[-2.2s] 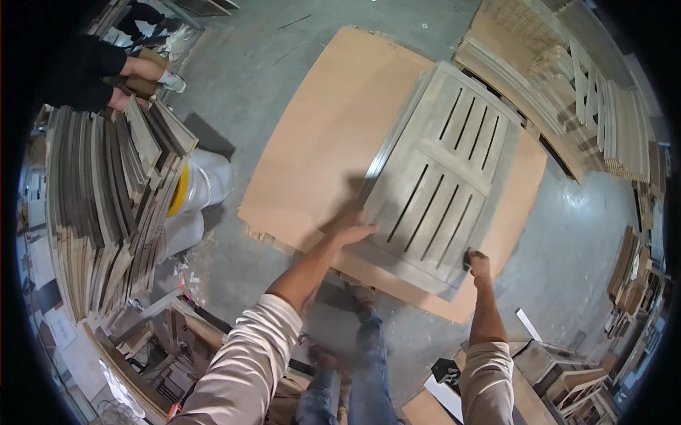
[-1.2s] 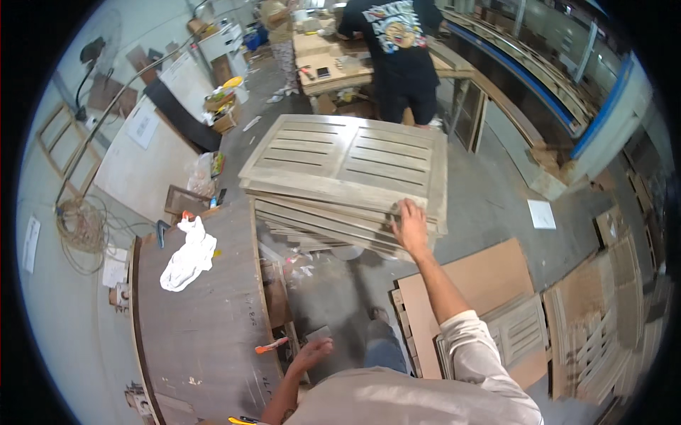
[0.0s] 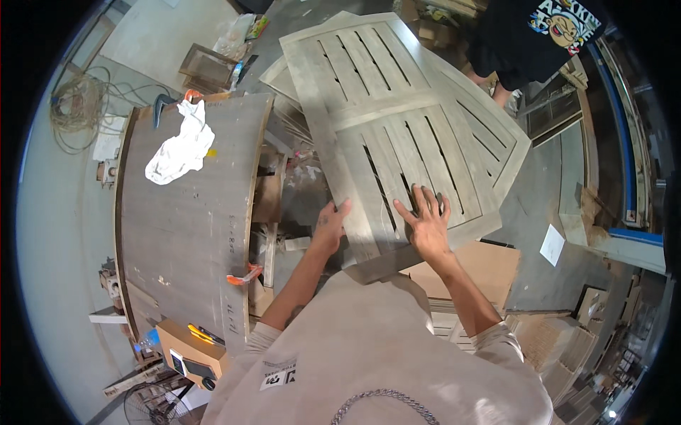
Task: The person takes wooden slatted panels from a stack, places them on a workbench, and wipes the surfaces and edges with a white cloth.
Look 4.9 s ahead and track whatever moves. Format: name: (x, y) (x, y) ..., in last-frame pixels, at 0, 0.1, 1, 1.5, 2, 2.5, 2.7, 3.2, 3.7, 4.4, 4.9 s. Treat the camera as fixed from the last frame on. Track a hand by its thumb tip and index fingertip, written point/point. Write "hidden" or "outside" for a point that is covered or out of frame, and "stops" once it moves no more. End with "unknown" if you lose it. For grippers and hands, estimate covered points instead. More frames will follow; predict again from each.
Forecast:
grey slatted wooden panel: (383, 125) (384, 125) (388, 125) (385, 120) (319, 76) (34, 206) hidden hidden (51, 323) (138, 249) (162, 254)
left hand: (351, 201)/(350, 202) (351, 202)/(351, 202) (379, 225)/(334, 192) (340, 185)/(343, 196) (237, 210)/(254, 211) unknown
right hand: (416, 223)/(398, 202) (416, 222)/(399, 201) (466, 191)/(472, 172) (476, 164)/(483, 167) (472, 125)/(466, 140) unknown

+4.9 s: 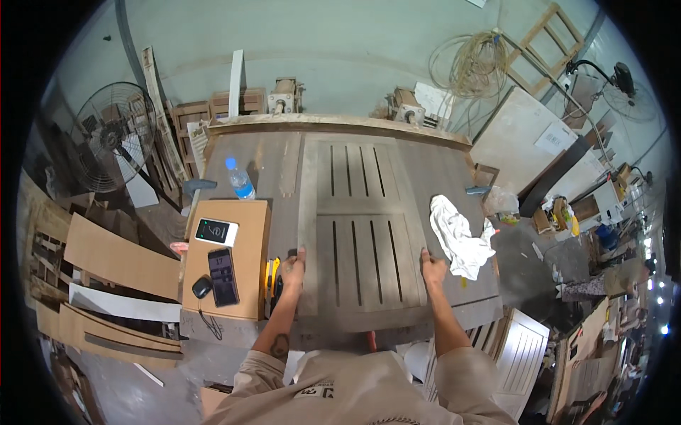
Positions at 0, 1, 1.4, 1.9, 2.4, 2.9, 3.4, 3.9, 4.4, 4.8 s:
grey slatted wooden panel: (360, 218) (350, 221) (351, 219) (351, 224) (349, 225) (348, 226) (349, 226) (352, 237) (349, 233) (347, 226)
left hand: (302, 248)/(301, 266) (309, 267)/(289, 258) (305, 262)/(287, 252) (314, 184)/(292, 174) stops
right hand: (426, 250)/(427, 259) (395, 264)/(412, 253) (398, 263)/(413, 253) (392, 197)/(406, 188) (389, 192)/(399, 181) stops

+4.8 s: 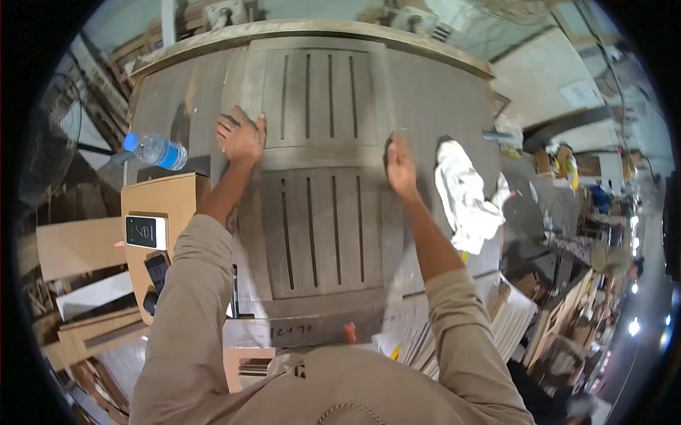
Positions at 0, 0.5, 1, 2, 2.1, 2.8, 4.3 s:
white cloth: (470, 200) (470, 200) (470, 200) (429, 242) (430, 242) (426, 247) (469, 222)
left hand: (261, 117)/(232, 108) (276, 282)/(248, 267) (272, 292)/(248, 276) (279, 299)/(257, 283) (280, 299)/(257, 283) (279, 299)/(257, 283) (274, 302)/(243, 288)
right hand: (392, 145)/(396, 134) (400, 298)/(413, 284) (410, 262)/(417, 249) (407, 276)/(409, 275) (404, 277)/(407, 278) (392, 275)/(405, 278) (379, 289)/(398, 274)

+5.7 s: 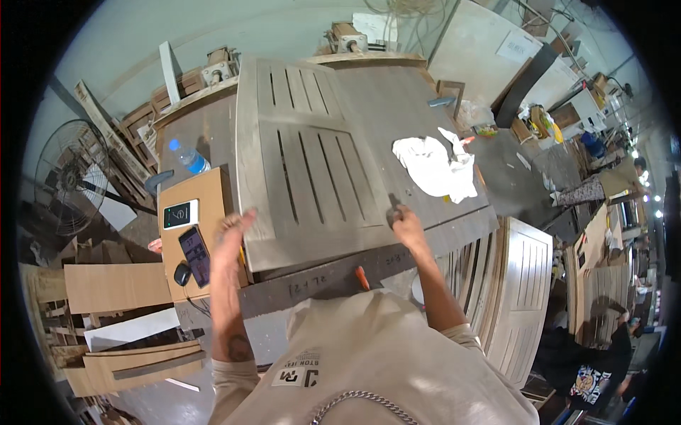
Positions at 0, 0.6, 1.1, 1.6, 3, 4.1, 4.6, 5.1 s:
grey slatted wooden panel: (309, 143) (337, 171) (375, 154) (382, 153) (367, 152) (385, 151) (465, 115) (543, 339)
left hand: (255, 210)/(246, 229) (346, 222)/(318, 242) (307, 235)/(318, 250) (334, 248)/(336, 248) (372, 286)/(354, 295) (346, 220)/(355, 231) (365, 171)/(381, 180) (484, 205)/(481, 137)
right hand: (398, 218)/(401, 207) (381, 248)/(377, 241) (433, 167)/(434, 143) (427, 172)/(426, 160) (407, 168)/(406, 168) (394, 180)/(402, 177) (504, 345)/(512, 318) outside

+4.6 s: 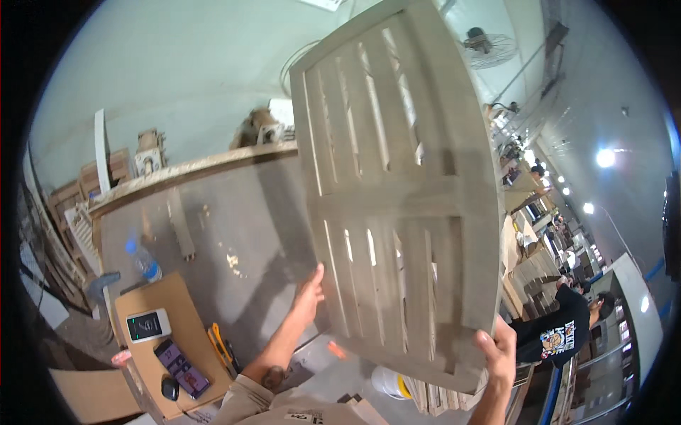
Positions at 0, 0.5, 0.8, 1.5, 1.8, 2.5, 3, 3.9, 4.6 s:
grey slatted wooden panel: (394, 202) (507, 332) (510, 394) outside outside outside outside outside outside
grey slatted wooden panel: (465, 302) (465, 302) (465, 302) (465, 302) (465, 302) (465, 302) (465, 302) (465, 302) (453, 325)
left hand: (319, 262)/(330, 266) (442, 269)/(425, 227) (467, 323)/(465, 282) (509, 353)/(519, 313) (459, 403)/(453, 395) outside outside (304, 401)/(305, 397) (312, 387)/(300, 387)
right hand: (481, 335)/(476, 321) outside outside unknown

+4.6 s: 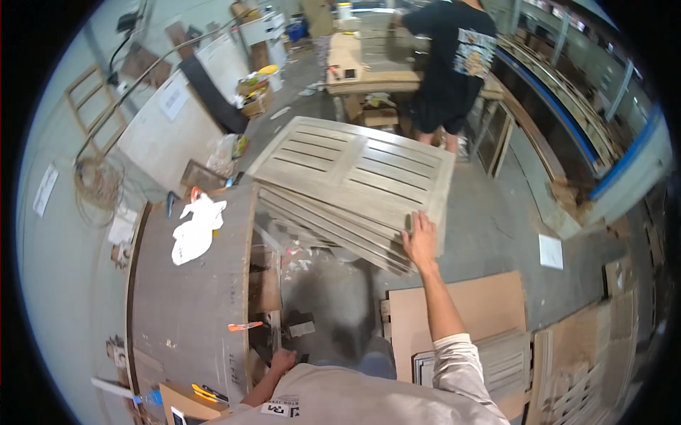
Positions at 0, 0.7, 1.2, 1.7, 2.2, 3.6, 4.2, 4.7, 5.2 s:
grey slatted wooden panel: (351, 168) (323, 203) (317, 214) (189, 297) (167, 325) (173, 328) (183, 324) stops
left hand: (297, 353)/(292, 361) (291, 273)/(297, 285) (269, 274)/(282, 292) (205, 365)/(225, 369) (197, 367)/(204, 374) (214, 370)/(218, 380) (160, 347)/(158, 367) stops
right hand: (407, 233)/(418, 217) (405, 242)/(416, 227) (404, 234)/(414, 246) (245, 255)/(263, 258) (195, 282)/(203, 274) (209, 299)/(199, 282) (165, 291)/(159, 279) stops

